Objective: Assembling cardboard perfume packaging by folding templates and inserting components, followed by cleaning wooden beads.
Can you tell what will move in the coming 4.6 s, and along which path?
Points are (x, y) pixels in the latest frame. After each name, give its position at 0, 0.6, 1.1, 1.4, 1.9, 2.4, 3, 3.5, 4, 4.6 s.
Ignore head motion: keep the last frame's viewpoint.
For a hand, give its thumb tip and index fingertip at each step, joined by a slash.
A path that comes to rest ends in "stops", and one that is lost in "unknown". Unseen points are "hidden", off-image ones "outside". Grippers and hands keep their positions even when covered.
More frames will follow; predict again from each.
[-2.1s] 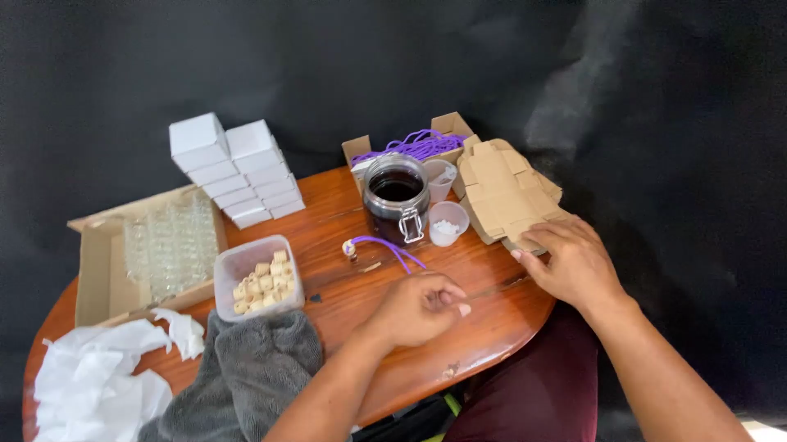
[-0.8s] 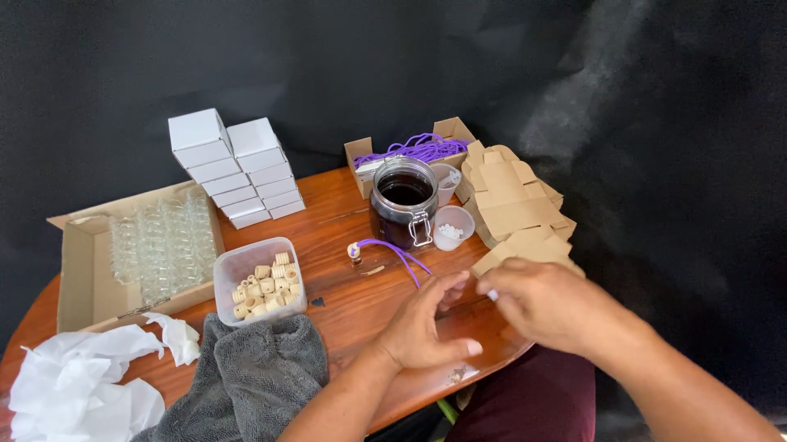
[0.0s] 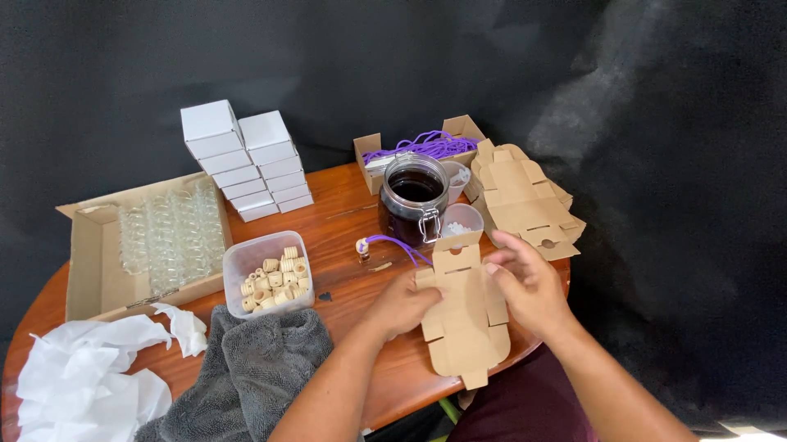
left hand: (441, 299)/(452, 286) (424, 263)/(439, 246) (433, 271)/(441, 246) (434, 279)/(440, 252) (444, 286)/(444, 261) (445, 285)/(444, 262) (448, 288)/(448, 269) (450, 297)/(449, 279) (451, 295)/(449, 273) (448, 292)/(433, 265)
right hand: (493, 271)/(496, 232) (492, 277)/(494, 258) (491, 282)/(500, 259) (491, 284)/(498, 258) (489, 285)/(495, 260) (492, 283)/(483, 263) (491, 280)/(478, 268) (485, 281)/(473, 275) (487, 277)/(476, 271) (485, 277)/(479, 268)

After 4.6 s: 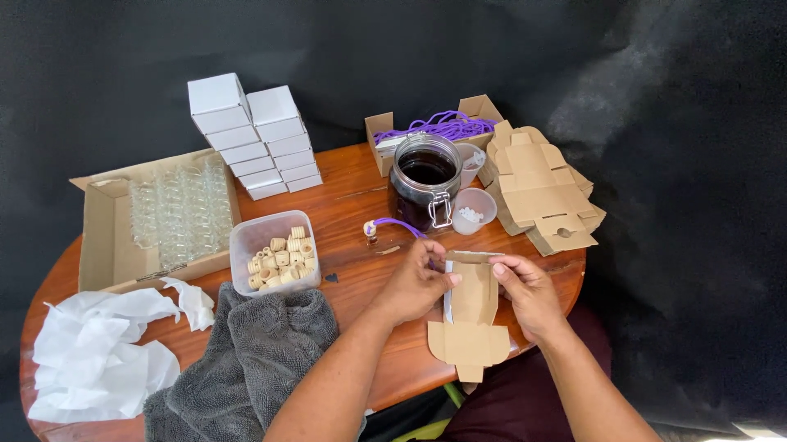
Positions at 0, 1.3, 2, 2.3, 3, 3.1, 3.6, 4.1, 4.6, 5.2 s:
left hand: (458, 279)/(443, 251) (450, 272)/(449, 246) (452, 275)/(450, 251) (452, 275)/(449, 254) (451, 265)/(448, 254) (452, 265)/(448, 255) (450, 263)/(447, 256) stops
right hand: (497, 265)/(491, 256) (490, 257)/(484, 247) (490, 262)/(484, 250) (486, 265)/(483, 249) (480, 262)/(472, 252) (481, 260)/(474, 252) (480, 261)/(474, 256) (480, 262)/(475, 257) (475, 262)/(477, 253) (472, 261)/(473, 252)

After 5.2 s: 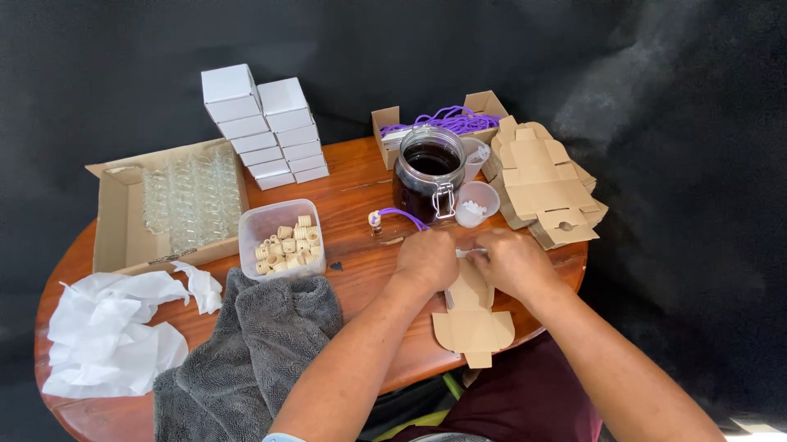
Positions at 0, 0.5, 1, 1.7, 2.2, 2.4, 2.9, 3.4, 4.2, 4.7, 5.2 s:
brown cardboard box template: (471, 303) (478, 302) (481, 297) (485, 288) (478, 291) (472, 299) (474, 295) (472, 293) (473, 294) (470, 291) (468, 284)
left hand: (447, 257)/(443, 258) (449, 264)/(439, 263) (457, 313)/(456, 260) (457, 318)/(445, 272) (468, 340)/(468, 264) (461, 343)/(468, 278) (472, 347)/(460, 292) (475, 347)/(460, 294) (476, 349)/(459, 293) (476, 346)/(461, 284) (458, 339)/(441, 274)
right hand: (474, 256)/(476, 247) (477, 263)/(476, 242) (459, 267)/(452, 256) (495, 282)/(490, 273) (482, 284)/(472, 276) (471, 291)/(461, 284) (494, 298)/(494, 282) (493, 294)/(480, 284) (501, 283)/(493, 275) (500, 269)/(502, 262) (508, 261)/(508, 257)

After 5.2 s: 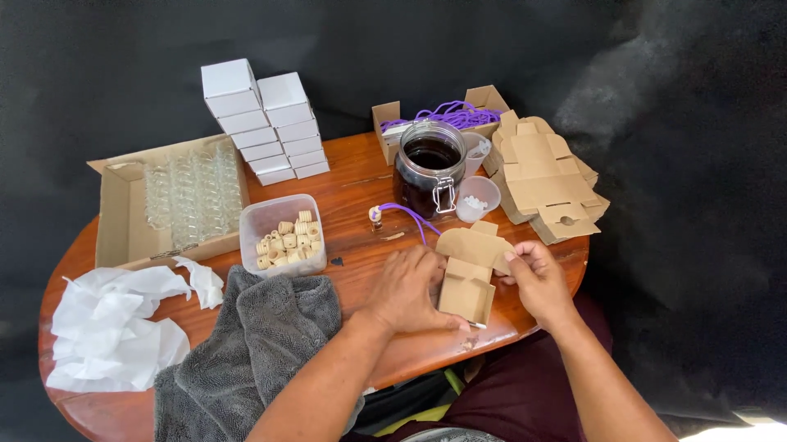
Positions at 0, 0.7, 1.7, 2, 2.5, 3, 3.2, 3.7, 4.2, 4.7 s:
brown cardboard box template: (469, 277) (467, 272) (468, 270) (469, 271) (476, 283) (469, 298) stops
small perfume bottle with purple cord: (375, 217) (375, 217) (375, 217) (375, 217) (375, 217) (375, 217) (373, 221) (405, 242) (425, 262) (440, 255)
left hand: (459, 333)/(442, 268) (469, 315)/(436, 237) (471, 312)/(440, 233) (470, 313)/(448, 245) (421, 242)/(407, 226) (393, 227)/(365, 197) (388, 225)/(370, 215) (424, 255)/(405, 238) (449, 285)/(429, 263) (470, 285)/(447, 253)
right hand: (509, 255)/(510, 251) (509, 255)/(504, 254) (505, 249)/(502, 242) (508, 248)/(498, 248) (510, 249)/(509, 232) (508, 253)/(513, 238) (509, 255)/(515, 239) (471, 266)/(469, 243) (442, 257)/(427, 243) (455, 248)/(448, 236)

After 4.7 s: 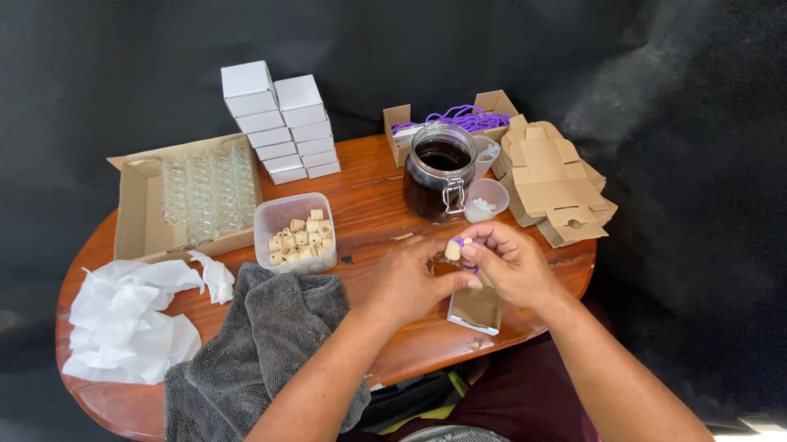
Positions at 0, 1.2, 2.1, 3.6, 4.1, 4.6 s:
brown cardboard box template: (476, 300) (476, 300) (476, 284) (471, 277) (475, 275) (476, 273)
small perfume bottle with purple cord: (451, 252) (456, 245) (473, 308) stops
left hand: (479, 283)/(456, 253) (480, 252)/(465, 241) (467, 335)/(472, 286) (470, 322)/(463, 283) (471, 323)/(460, 289) (471, 315)/(465, 282)
right hand: (464, 247)/(457, 236) (470, 281)/(476, 234) (484, 323)/(469, 292) (502, 314)/(488, 301) (506, 319)/(484, 306) (487, 295)/(475, 290)

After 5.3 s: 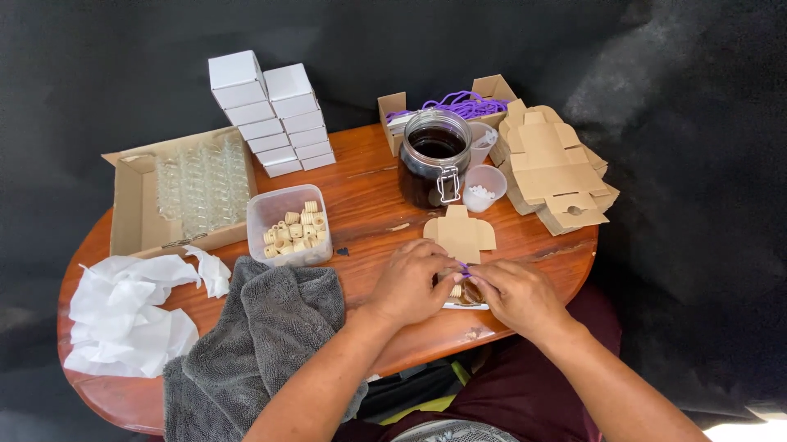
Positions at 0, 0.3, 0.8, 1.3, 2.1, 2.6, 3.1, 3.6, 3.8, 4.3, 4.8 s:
left hand: (455, 279)/(457, 266) (455, 287)/(455, 258) (451, 279)/(448, 275) (447, 280)/(441, 271) (461, 319)/(444, 278) (457, 314)/(448, 279) (460, 314)/(450, 272) (460, 315)/(460, 264) (458, 314)/(463, 264) (457, 317)/(459, 269) (457, 320)/(459, 269)
right hand: (475, 279)/(468, 275) (473, 279)/(467, 284) (477, 285)/(476, 283) (484, 285)/(477, 277) (468, 298)/(471, 278) (473, 295)/(468, 275) (477, 290)/(473, 262) (477, 293)/(468, 262) (479, 285)/(474, 258) (483, 255)/(475, 242) (485, 243)/(488, 225)

